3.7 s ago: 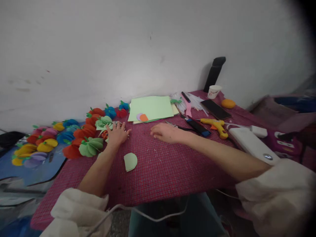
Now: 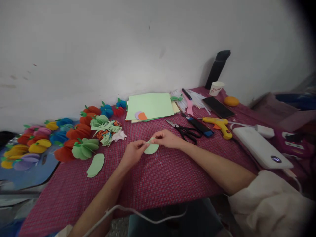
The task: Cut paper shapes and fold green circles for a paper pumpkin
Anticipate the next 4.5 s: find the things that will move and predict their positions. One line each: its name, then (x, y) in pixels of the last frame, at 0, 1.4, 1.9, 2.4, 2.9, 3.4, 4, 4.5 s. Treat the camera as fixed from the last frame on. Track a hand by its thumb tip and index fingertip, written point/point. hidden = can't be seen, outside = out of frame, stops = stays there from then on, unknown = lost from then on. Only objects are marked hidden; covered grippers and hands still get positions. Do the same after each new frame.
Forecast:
stack of light green rounded paper cutouts: (152, 147) (151, 144) (151, 145) (149, 140) (149, 147) (147, 141) (147, 146) (149, 151)
left hand: (149, 144)/(150, 147) (149, 148)/(148, 145) (149, 147)/(149, 148) (149, 143)/(146, 133) (147, 143)/(149, 145) (144, 140)/(145, 147) (148, 144)/(148, 144) (148, 147)/(149, 149)
right hand: (151, 142)/(150, 144) (154, 147)/(150, 143) (153, 144)/(151, 145) (153, 139)/(155, 144) (152, 142)/(153, 146) (148, 147)/(148, 148) (149, 149)/(150, 154) (149, 151)/(153, 156)

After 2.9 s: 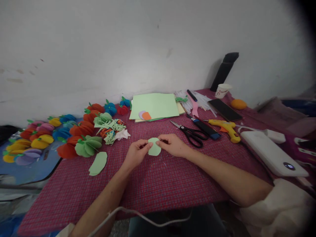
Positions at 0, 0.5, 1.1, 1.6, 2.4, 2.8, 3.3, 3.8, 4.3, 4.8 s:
stack of light green rounded paper cutouts: (154, 147) (152, 141) (152, 146) (153, 151) (153, 146) (153, 143) (153, 143) (153, 150) (155, 154) (153, 152)
left hand: (153, 143)/(153, 146) (150, 140)/(150, 147) (153, 144)/(153, 144) (153, 147)/(153, 149) (153, 147)/(148, 152) (154, 146)/(155, 149) (155, 146)/(156, 147) (153, 145)/(151, 150) stops
right hand: (157, 142)/(158, 146) (154, 147)/(152, 148) (154, 150)/(155, 155) (154, 151)/(157, 157) (154, 152)/(157, 156) (154, 151)/(154, 154) (154, 152)/(153, 154) (153, 157)/(154, 160) (153, 152)/(153, 160) (153, 154)/(154, 161)

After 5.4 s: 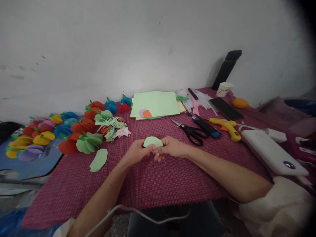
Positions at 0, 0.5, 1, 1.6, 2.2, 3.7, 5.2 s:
stack of light green rounded paper cutouts: (153, 142) (153, 143) (153, 142) (153, 145) (153, 151) (153, 138) (157, 147)
left hand: (155, 146)/(153, 151) (154, 145)/(152, 149) (154, 146)/(152, 154) (154, 147)/(154, 151) (154, 146)/(152, 151) (150, 138)/(152, 136) (160, 148)/(166, 151)
right hand: (154, 152)/(153, 156) (154, 152)/(154, 156) (154, 153)/(153, 155) (154, 152)/(154, 158) (154, 152)/(156, 158) (155, 140)/(154, 146) (157, 136)/(149, 137)

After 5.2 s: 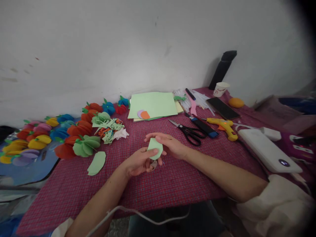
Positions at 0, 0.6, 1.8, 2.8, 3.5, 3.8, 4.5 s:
left hand: (158, 150)/(165, 152) (160, 150)/(165, 156) (156, 145)/(159, 154) (156, 144)/(158, 153) (155, 145)/(157, 154) (155, 145)/(155, 156) (156, 145)/(156, 151)
right hand: (156, 138)/(147, 138) (154, 140)/(150, 146) (154, 140)/(154, 144) (155, 138)/(156, 144) stops

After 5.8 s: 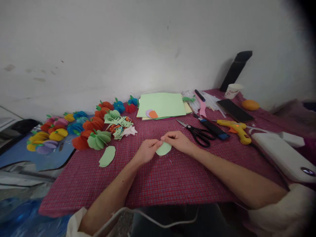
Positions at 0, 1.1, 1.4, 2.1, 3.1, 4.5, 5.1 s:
stack of light green rounded paper cutouts: (163, 149) (137, 143) (136, 145) stops
left hand: (162, 143)/(159, 152) (137, 143)/(134, 141) (134, 145)/(132, 141) (172, 160)/(171, 161) (169, 148)/(169, 151) (177, 147)/(176, 148) (176, 152)/(176, 154)
right hand: (162, 138)/(163, 144) (163, 138)/(161, 137) (164, 139)/(162, 138) (175, 126)/(171, 124) stops

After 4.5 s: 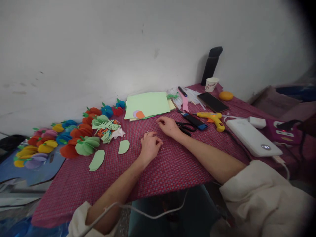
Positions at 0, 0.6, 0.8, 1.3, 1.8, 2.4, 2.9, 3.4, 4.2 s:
left hand: (162, 143)/(162, 144) (161, 147)/(161, 149) (162, 148)/(162, 150) (148, 143)/(148, 146) (130, 151)/(130, 151) (102, 193)/(103, 192) unknown
right hand: (160, 123)/(156, 121) (160, 123)/(156, 122) (160, 123)/(156, 123) (160, 124)/(156, 123) (158, 126)/(155, 126) (148, 140)/(145, 141) (131, 148)/(132, 150) (146, 156)/(146, 152) (152, 152)/(149, 150)

